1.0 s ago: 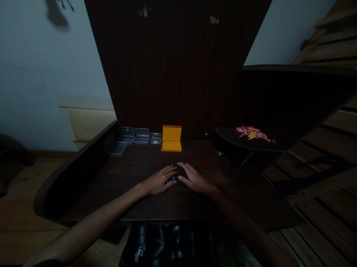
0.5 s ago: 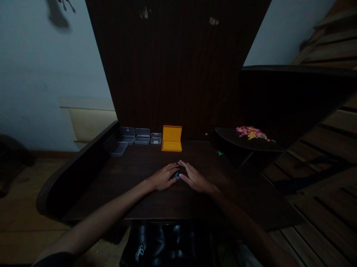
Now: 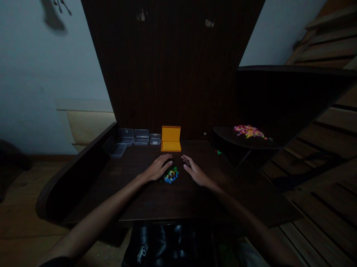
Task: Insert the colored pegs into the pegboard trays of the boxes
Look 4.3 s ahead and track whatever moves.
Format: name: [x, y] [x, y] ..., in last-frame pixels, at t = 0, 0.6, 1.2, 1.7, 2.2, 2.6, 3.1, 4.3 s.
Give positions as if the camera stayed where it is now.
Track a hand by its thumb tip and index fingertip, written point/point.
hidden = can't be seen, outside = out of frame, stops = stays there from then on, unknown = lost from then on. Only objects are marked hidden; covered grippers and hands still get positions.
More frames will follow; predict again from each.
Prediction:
yellow hinged box: [171, 140] [171, 140] [170, 141] [171, 147] [171, 151] stops
left hand: [171, 163]/[173, 158] [163, 155]/[165, 149] [163, 157]/[167, 152] [162, 165]/[166, 159] [162, 168]/[166, 161] [161, 167]/[166, 159] [168, 175]/[174, 167] [175, 178]/[180, 162]
right hand: [184, 166]/[182, 156] [180, 145]/[179, 142] [180, 138]/[178, 138] [180, 143]/[179, 144] [179, 146]/[179, 148] [183, 144]/[182, 145] [179, 169]/[175, 168] [185, 166]/[183, 167]

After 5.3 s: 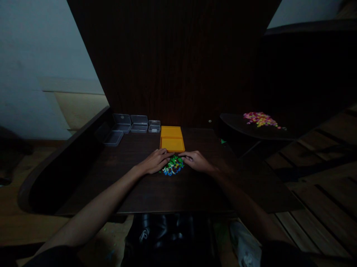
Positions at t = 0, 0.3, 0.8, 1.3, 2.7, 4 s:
left hand: [169, 159]/[174, 155] [170, 158]/[175, 156] [170, 159]/[175, 156] [171, 160]/[174, 158] [164, 152]/[166, 151] [167, 154]/[170, 152]
right hand: [182, 159]/[178, 157] [184, 159]/[179, 159] [184, 160]/[183, 161] [184, 162]/[184, 162] [182, 161]/[178, 160] [174, 144]/[173, 145]

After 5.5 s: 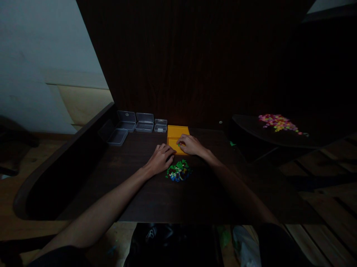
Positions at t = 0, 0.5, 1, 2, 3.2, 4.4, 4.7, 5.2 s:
left hand: [174, 156]/[176, 155] [174, 156]/[176, 154] [173, 156]/[177, 153] [176, 164]/[178, 163] [176, 164]/[177, 165] [175, 154]/[177, 154] [170, 147]/[171, 147] [174, 142]/[176, 141]
right hand: [181, 145]/[177, 144] [179, 145]/[177, 144] [185, 148]/[180, 147] [188, 160]/[183, 161] [190, 161]/[186, 160] [187, 145]/[184, 144] [178, 163]/[174, 163] [177, 164]/[174, 165]

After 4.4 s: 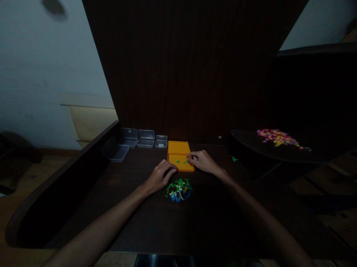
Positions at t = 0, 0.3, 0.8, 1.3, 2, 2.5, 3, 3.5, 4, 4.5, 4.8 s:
left hand: [175, 171]/[178, 171] [171, 163]/[172, 163] [174, 158]/[177, 156] [171, 159]/[176, 156] [167, 158]/[171, 156] [168, 165]/[173, 162] [178, 181]/[182, 174] [178, 182]/[182, 181] [178, 182]/[184, 179] [177, 181]/[182, 179] [177, 180]/[181, 177]
right hand: [188, 161]/[185, 160] [179, 180]/[175, 180] [178, 181]/[175, 182] [180, 164]/[178, 165] [182, 160]/[180, 161] [188, 165]/[184, 166] [190, 182]/[186, 181] [188, 181]/[188, 183] [188, 183]/[185, 181] stops

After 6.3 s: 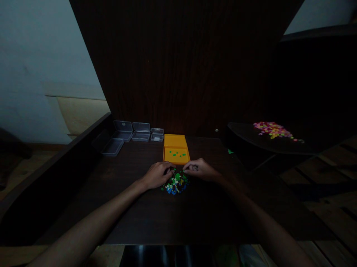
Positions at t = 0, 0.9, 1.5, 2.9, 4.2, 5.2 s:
left hand: [173, 171]/[176, 169] [172, 161]/[173, 161] [169, 156]/[171, 156] [168, 160]/[170, 151] [169, 161]/[170, 153] [169, 160]/[172, 155]
right hand: [184, 172]/[183, 171] [186, 159]/[185, 158] [185, 177]/[185, 177] [187, 164]/[187, 163] [179, 172]/[178, 172] [178, 170]/[180, 171]

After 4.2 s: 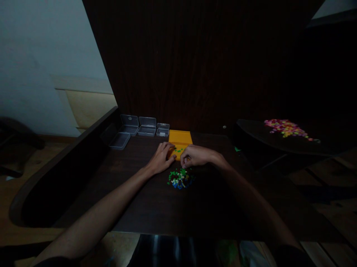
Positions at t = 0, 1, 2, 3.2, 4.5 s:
left hand: [175, 156]/[176, 148] [175, 155]/[178, 150] [173, 151]/[174, 147] [173, 154]/[177, 154] [173, 158]/[176, 160]
right hand: [184, 167]/[183, 167] [184, 165]/[186, 166] [184, 173]/[184, 172] [183, 167]/[180, 169] [181, 155]/[181, 156]

